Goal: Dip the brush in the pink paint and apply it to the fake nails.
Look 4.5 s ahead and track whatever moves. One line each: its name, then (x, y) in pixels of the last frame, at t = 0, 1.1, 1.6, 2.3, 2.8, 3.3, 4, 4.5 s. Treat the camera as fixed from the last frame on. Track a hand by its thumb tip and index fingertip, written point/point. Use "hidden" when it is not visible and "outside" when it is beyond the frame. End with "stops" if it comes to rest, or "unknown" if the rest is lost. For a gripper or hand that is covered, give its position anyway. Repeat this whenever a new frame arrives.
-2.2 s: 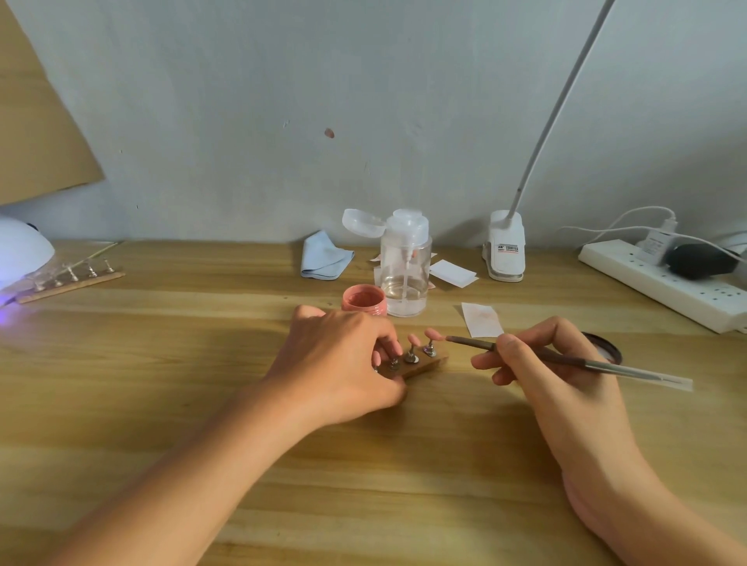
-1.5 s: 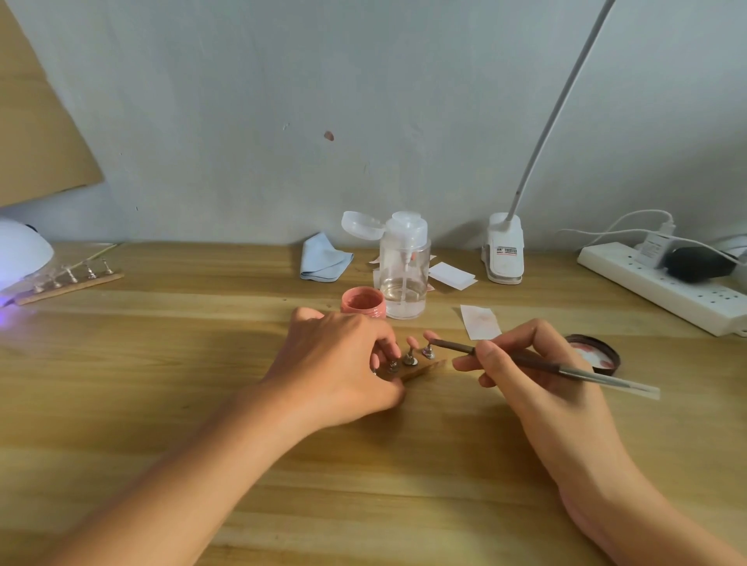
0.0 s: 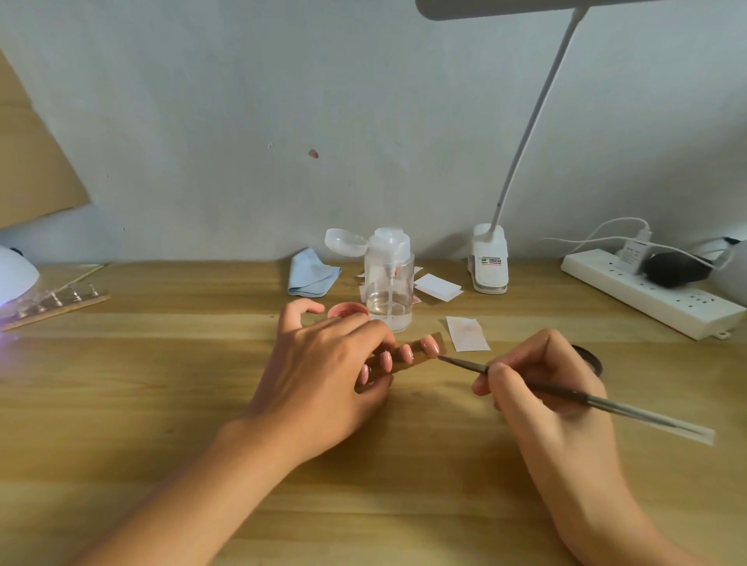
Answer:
thin nail brush: (572, 396) (560, 398) (550, 400) (601, 356) (557, 367) (552, 374) (561, 388) (493, 426)
pink paint jar: (348, 312) (348, 312) (348, 312) (348, 326) (326, 332) (335, 331) (328, 324) (328, 324)
black jar lid: (587, 361) (587, 361) (587, 361) (551, 333) (532, 355) (521, 350) (527, 352) (532, 354)
wooden board with pink fake nails: (390, 363) (394, 368) (406, 382) (408, 383) stops
left hand: (388, 364)/(394, 352) (387, 370)/(395, 359) (417, 389)/(411, 329) (366, 355)/(347, 315) (356, 347)/(322, 323) (343, 364)/(316, 316) (371, 399)/(355, 382) (370, 403)/(370, 378)
right hand: (490, 373)/(500, 387) (488, 359)/(493, 362) (505, 364)/(506, 341) (529, 349)/(577, 316) (513, 369)/(543, 331) (519, 387)/(518, 347) (514, 319)/(481, 336) (431, 389)/(440, 396)

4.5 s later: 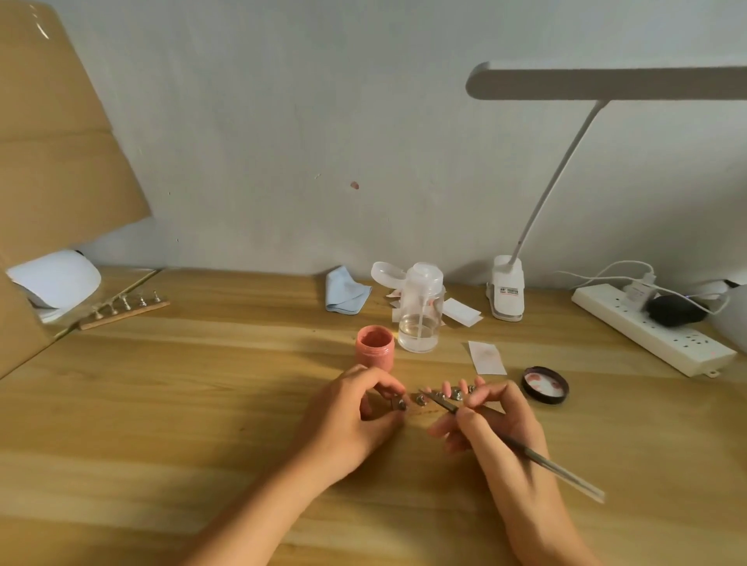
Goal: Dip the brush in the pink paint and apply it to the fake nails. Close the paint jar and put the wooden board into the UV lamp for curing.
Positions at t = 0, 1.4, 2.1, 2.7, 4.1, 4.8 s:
thin nail brush: (514, 445) (490, 452) (491, 452) (600, 403) (587, 399) (626, 421)
pink paint jar: (375, 349) (375, 349) (375, 349) (375, 349) (476, 396) (509, 430)
black jar lid: (544, 385) (544, 385) (544, 385) (544, 385) (536, 384) (555, 416)
left hand: (407, 417)/(409, 397) (405, 416)/(409, 398) (406, 415)/(410, 398) (397, 419)/(405, 396) (503, 433)/(486, 369) (535, 458)/(519, 383)
right hand: (462, 411)/(470, 417) (434, 419)/(451, 422) (436, 428)/(451, 427) (545, 411)/(577, 366) (527, 416)/(551, 340) (536, 403)/(545, 393)

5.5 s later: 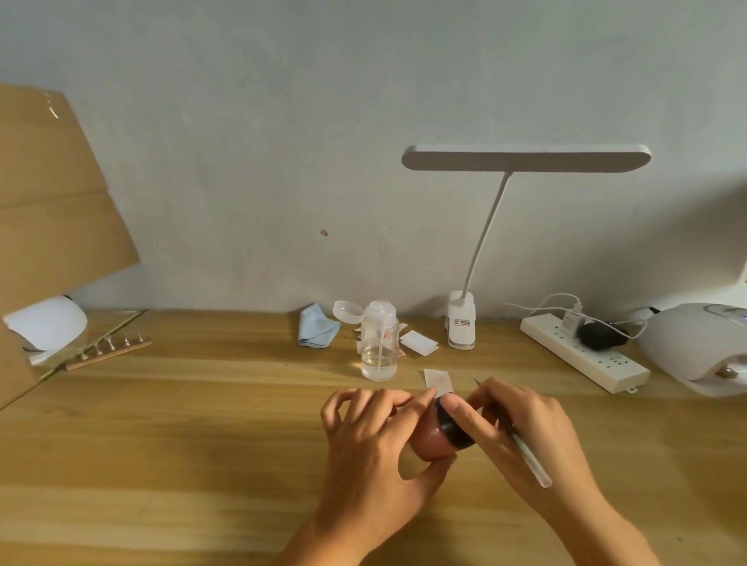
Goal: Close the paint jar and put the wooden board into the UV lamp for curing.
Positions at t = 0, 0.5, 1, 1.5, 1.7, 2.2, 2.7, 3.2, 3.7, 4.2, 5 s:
thin nail brush: (515, 435) (526, 418) (455, 362) (434, 357) (430, 358) (437, 361) stops
pink paint jar: (431, 434) (338, 388) (349, 390) stops
black jar lid: (455, 422) (339, 368) (347, 371) stops
wooden board with pink fake nails: (407, 436) (407, 436) (407, 436) (407, 436) (407, 436) (403, 435) (462, 432) outside outside outside outside
left hand: (456, 454)/(436, 392) (349, 388)/(324, 371) (338, 395)/(325, 373) (332, 399)/(343, 396) (334, 402)/(348, 402) (337, 404)/(356, 411) (351, 390)/(354, 426) (527, 420)/(518, 453) (603, 415)/(602, 433) (618, 425)/(582, 438) (667, 422)/(630, 428)
right hand: (448, 400)/(469, 422) (502, 401)/(512, 391) (457, 373)/(451, 349) (439, 359)/(436, 352) (432, 359)/(430, 349) (444, 457)/(437, 426) (497, 462)/(498, 438) outside unknown

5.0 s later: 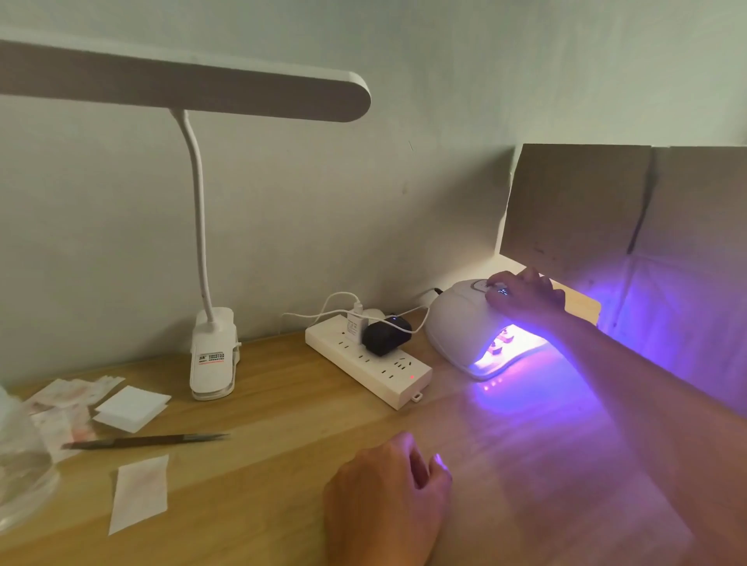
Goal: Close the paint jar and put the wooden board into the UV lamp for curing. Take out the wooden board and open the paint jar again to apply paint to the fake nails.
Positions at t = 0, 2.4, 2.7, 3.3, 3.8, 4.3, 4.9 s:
thin nail brush: (146, 441) (146, 441) (146, 441) (147, 443) (189, 408) (198, 396) (119, 394)
left hand: (443, 446)/(409, 461) (429, 432)/(418, 447) (350, 422)/(359, 483) unknown
right hand: (496, 292)/(490, 285) (554, 373)/(559, 360) (370, 434)/(367, 430) (190, 427)/(196, 417) (219, 426)/(210, 420) (237, 417)/(227, 407) (159, 404)/(172, 417)

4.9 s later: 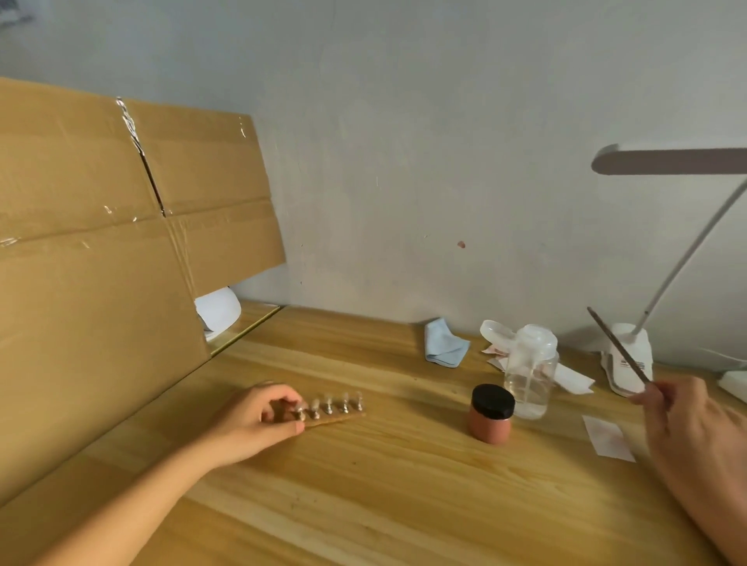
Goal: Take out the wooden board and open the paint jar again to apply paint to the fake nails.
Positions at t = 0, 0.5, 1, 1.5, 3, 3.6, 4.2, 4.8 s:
thin nail brush: (636, 368) (658, 395) (709, 409) (624, 426) (639, 428) (679, 389) (603, 377) (746, 376)
pink paint jar: (490, 421) (490, 421) (490, 421) (490, 421) (490, 421) (489, 424) (537, 443) (526, 420)
black jar lid: (493, 400) (493, 400) (493, 400) (493, 400) (493, 400) (495, 406) (578, 447) (671, 430)
wooden board with clear fake nails: (326, 414) (555, 516) (581, 490) (583, 487) (587, 487) (596, 487) stops
left hand: (302, 429)/(305, 412) (511, 504)/(518, 483) (545, 473)/(542, 469) (546, 473)/(534, 466) (548, 470)/(534, 471) (517, 434)/(481, 399) (573, 470)/(549, 416) (555, 449)/(530, 402)
right hand: (655, 386)/(658, 399) (673, 419)/(685, 421) (722, 460)/(688, 433) (580, 512)/(600, 442) (596, 496)/(618, 439) (688, 451)/(661, 418) (564, 460)/(591, 435) (651, 448)/(669, 416)

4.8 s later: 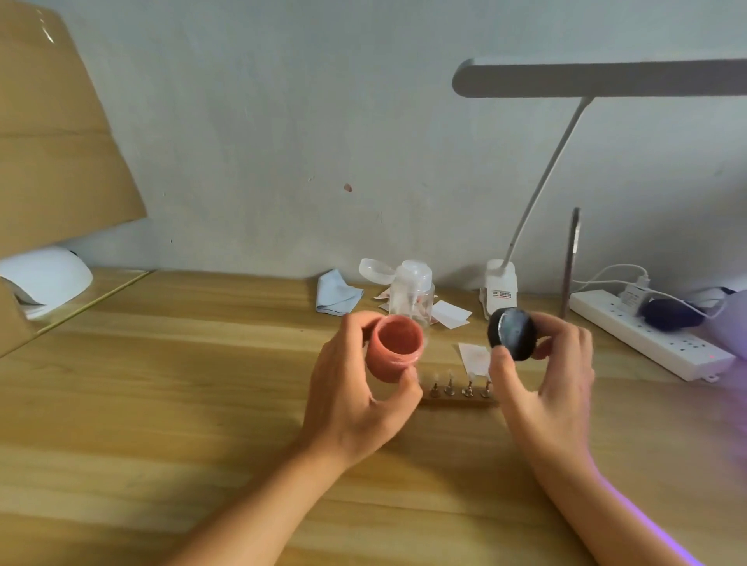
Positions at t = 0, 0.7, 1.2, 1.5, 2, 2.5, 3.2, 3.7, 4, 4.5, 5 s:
thin nail brush: (568, 274) (550, 308) (545, 302) (537, 334) (474, 334) (440, 391) (427, 381) (428, 376) (431, 374) (459, 365) (509, 368)
pink paint jar: (394, 348) (391, 346) (367, 333) (372, 346) (371, 352) (379, 355) (382, 356) (383, 355) (384, 355) (372, 349) (376, 336)
black jar lid: (512, 334) (521, 366) (516, 371) (519, 366) (519, 366) (519, 366) (519, 366) (519, 366) (519, 366) (519, 366) hidden
left hand: (416, 369)/(397, 328) (414, 372)/(387, 322) (385, 355)/(359, 312) (390, 367)/(365, 329) (390, 371)/(362, 338) (390, 370)/(370, 342) (399, 380)/(373, 339) (399, 378)/(373, 340) (400, 377)/(375, 338) (386, 369)/(359, 337) (408, 393)/(402, 376)
right hand: (497, 353)/(516, 325) (518, 374)/(525, 354) (519, 367)/(521, 351) (519, 333)/(527, 308) (468, 350)/(465, 334) (429, 385)/(439, 380) (412, 379)/(414, 370) (416, 373)/(415, 364) (418, 372)/(419, 364) (455, 367)/(431, 352) (474, 356)/(464, 352)

